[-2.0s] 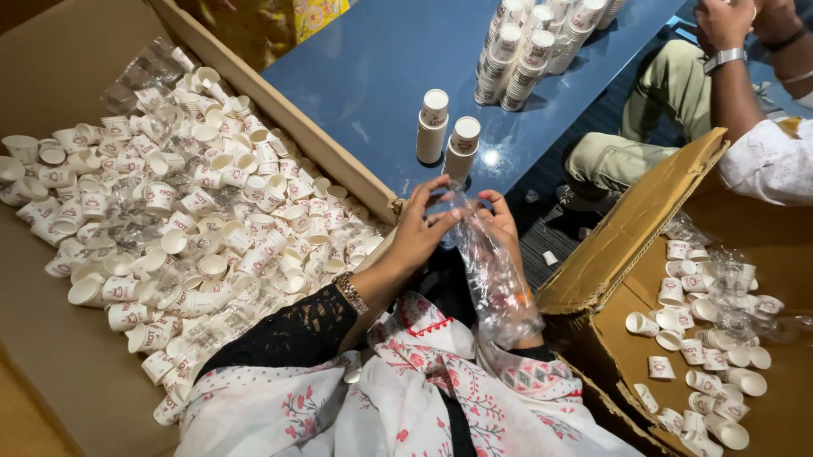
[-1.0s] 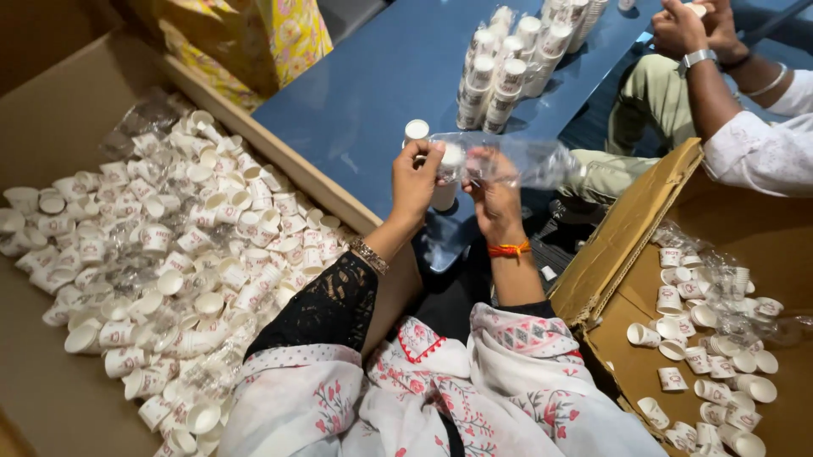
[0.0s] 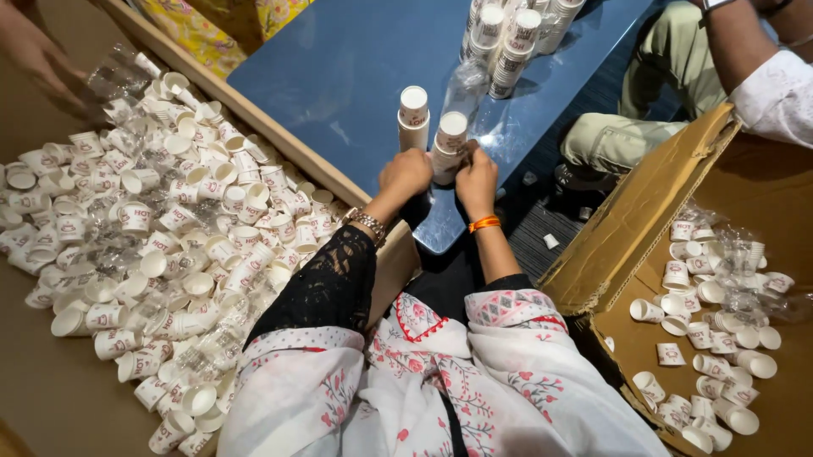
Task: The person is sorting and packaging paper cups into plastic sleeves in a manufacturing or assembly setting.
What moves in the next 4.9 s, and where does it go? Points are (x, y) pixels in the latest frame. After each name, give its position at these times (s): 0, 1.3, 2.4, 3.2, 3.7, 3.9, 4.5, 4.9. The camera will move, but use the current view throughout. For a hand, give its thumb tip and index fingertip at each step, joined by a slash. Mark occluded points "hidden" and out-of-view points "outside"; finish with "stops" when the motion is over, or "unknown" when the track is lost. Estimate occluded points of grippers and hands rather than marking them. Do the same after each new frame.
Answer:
clear plastic sleeve: (457, 114) (413, 272) (403, 267) (478, 81) (481, 98) stops
stack of white paper cups: (448, 146) (410, 281) (404, 267) (478, 81) (481, 98) stops
left hand: (428, 153)/(421, 162) (417, 190)/(419, 194) (427, 206)/(420, 196) (398, 190)/(403, 176) (398, 185)/(403, 170) (352, 182)/(354, 169) (280, 269)/(276, 256) (240, 195)/(241, 178)
right hand: (465, 159)/(463, 143) (455, 198)/(457, 189) (427, 208)/(432, 187) (450, 105)/(477, 99) (441, 159)/(452, 147) (339, 178)/(334, 172) (316, 246)/(311, 229) (284, 229)/(274, 196)

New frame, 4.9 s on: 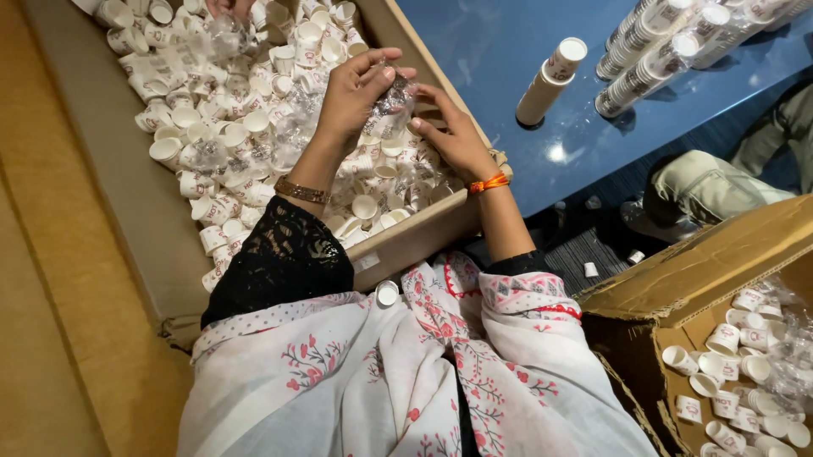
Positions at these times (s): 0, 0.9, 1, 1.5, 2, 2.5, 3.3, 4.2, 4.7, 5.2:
stack of white paper cups: (550, 83) (550, 83) (550, 83) (550, 83) (550, 83) (578, 88) (551, 186) (570, 179) (641, 94) (639, 82)
clear plastic sleeve: (391, 104) (456, 141) (476, 146) (516, 142) (563, 74) (598, 78) (551, 179) (568, 179) (640, 95) (639, 82)
left hand: (391, 72)/(397, 56) (473, 90)/(452, 84) (507, 87)/(486, 98) (562, 65)/(566, 83) (583, 44)/(584, 50) (541, 90)/(536, 99) (605, 100)/(598, 116) (597, 125)/(587, 130) (568, 103)/(567, 102) (581, 101)/(580, 94)
right hand: (411, 124)/(414, 89) (522, 110)/(520, 87) (513, 123)/(516, 102) (580, 109)/(583, 113) (643, 55)/(650, 50) (588, 107)/(587, 102) (603, 107)/(616, 99) (614, 141)/(636, 104) (601, 104)/(646, 90) (589, 126)/(647, 109)

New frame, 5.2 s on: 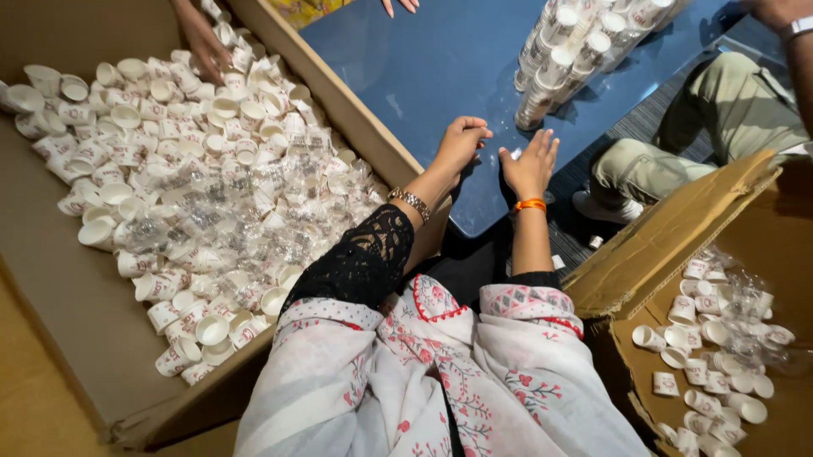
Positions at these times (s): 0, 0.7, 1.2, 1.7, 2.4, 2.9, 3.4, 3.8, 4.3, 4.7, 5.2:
stack of white paper cups: hidden hidden hidden hidden (347, 207) (349, 213) (342, 239) (347, 240) (344, 244) (354, 237) (343, 228)
bunch of clear plastic sleeves: (235, 209) (235, 209) (205, 168) (196, 262) stops
left hand: (487, 131)/(485, 125) (341, 232)/(337, 223) (212, 187)/(217, 169) (301, 236)/(300, 232) (337, 255)/(322, 256) (317, 267)/(320, 250) (337, 236)/(342, 230) (343, 244)/(344, 240) (339, 242)/(340, 236) (347, 243)/(345, 243) (299, 187)/(296, 214)
right hand: (501, 150)/(545, 129) (365, 205)/(367, 188) (365, 222)/(370, 201) (364, 223)/(366, 201) (342, 218)/(338, 182) (344, 225)/(337, 200) (343, 256)/(309, 227) (350, 261)/(312, 230) (355, 263)/(310, 229) (348, 254)/(327, 240) (334, 243)/(315, 197)

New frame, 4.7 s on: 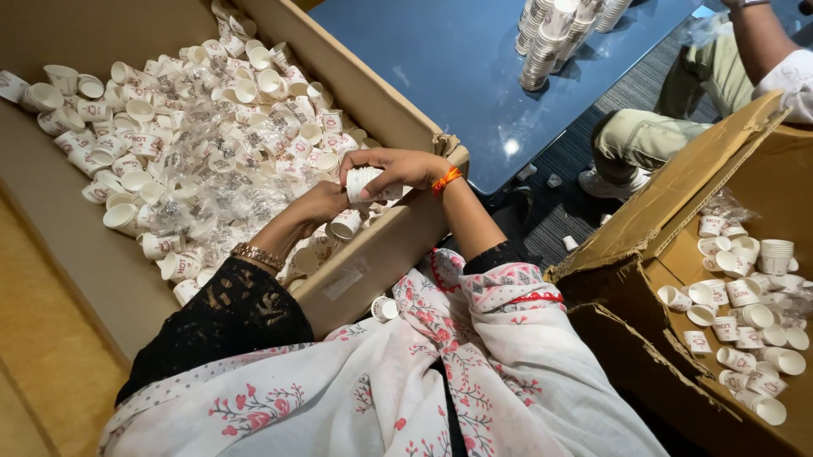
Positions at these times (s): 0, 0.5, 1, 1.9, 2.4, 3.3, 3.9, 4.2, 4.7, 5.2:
stack of white paper cups: (368, 184) (358, 178) (360, 165) (358, 179) (373, 137) (362, 159) (370, 141) (370, 148) (370, 152) (366, 160)
left hand: (364, 199)/(363, 200) (313, 141)/(313, 170) (336, 154)/(344, 165) (334, 163)/(349, 165) (354, 206)/(346, 180) (350, 141)/(359, 158) (380, 195)/(379, 182) (361, 171)/(365, 165) (363, 134)/(362, 120) (339, 190)/(342, 168)
right hand: (364, 201)/(343, 188) (350, 192)/(328, 149) (353, 184)/(330, 136) (353, 197)/(325, 150) (358, 147)/(361, 128) (358, 173)/(346, 114) (363, 152)/(369, 124) (366, 165)/(369, 133) (360, 169)/(363, 135) (362, 175)/(360, 149)

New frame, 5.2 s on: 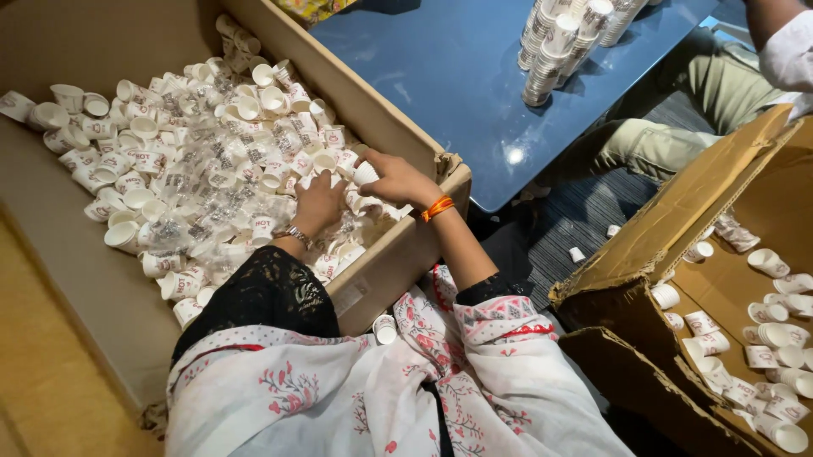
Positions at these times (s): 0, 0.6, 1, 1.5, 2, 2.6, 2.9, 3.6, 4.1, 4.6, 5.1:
stack of white paper cups: (366, 175) (372, 169) (377, 155) (371, 161) (373, 164) (378, 166) (371, 168) (368, 160) (339, 183) (369, 156) (362, 156)
left hand: (341, 203)/(344, 182) (362, 140)/(373, 139) (360, 178)/(357, 160) (334, 181)/(351, 166) unknown
right hand: (361, 190)/(360, 165) (361, 185)/(361, 131) (366, 162)/(374, 140) (365, 174)/(367, 151) (366, 176)/(371, 154) (371, 178)/(377, 154) (365, 182)/(368, 158) (358, 173)/(372, 144) (351, 208)/(326, 161) (358, 178)/(361, 141) (356, 177)/(353, 138)

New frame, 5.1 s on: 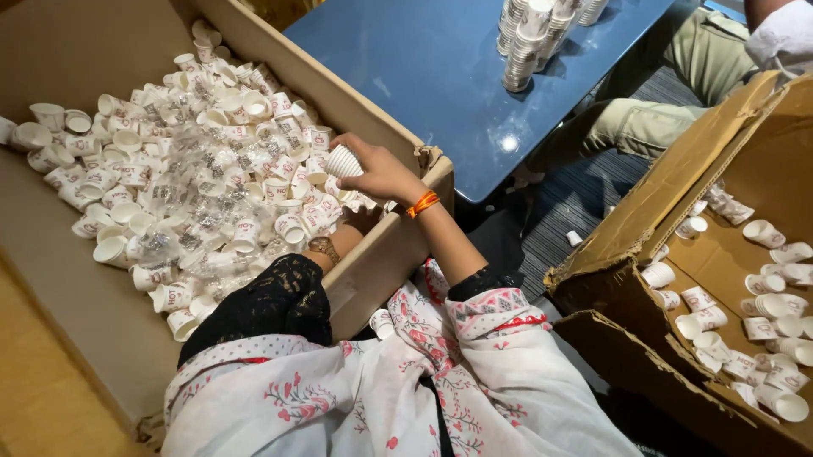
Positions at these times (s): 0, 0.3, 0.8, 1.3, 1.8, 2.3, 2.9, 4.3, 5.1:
stack of white paper cups: (344, 163) (346, 164) (338, 173) (333, 166) (335, 171) (352, 188) (341, 190) (481, 115) (474, 117)
left hand: (376, 207)/(373, 181) (366, 208)/(362, 182) (307, 166)/(308, 148) (318, 171)/(309, 131) (288, 132)/(272, 122) (351, 192)/(324, 142) (336, 177)/(319, 137) (379, 241)/(383, 231) (335, 168)/(336, 154)
right hand: (339, 185)/(333, 144) (341, 185)/(336, 144) (341, 194)/(325, 151) (337, 189)/(324, 139) (338, 194)/(319, 147) (353, 215)/(322, 166) (338, 211)/(330, 161) (453, 137)/(492, 103) (483, 131)/(506, 114)

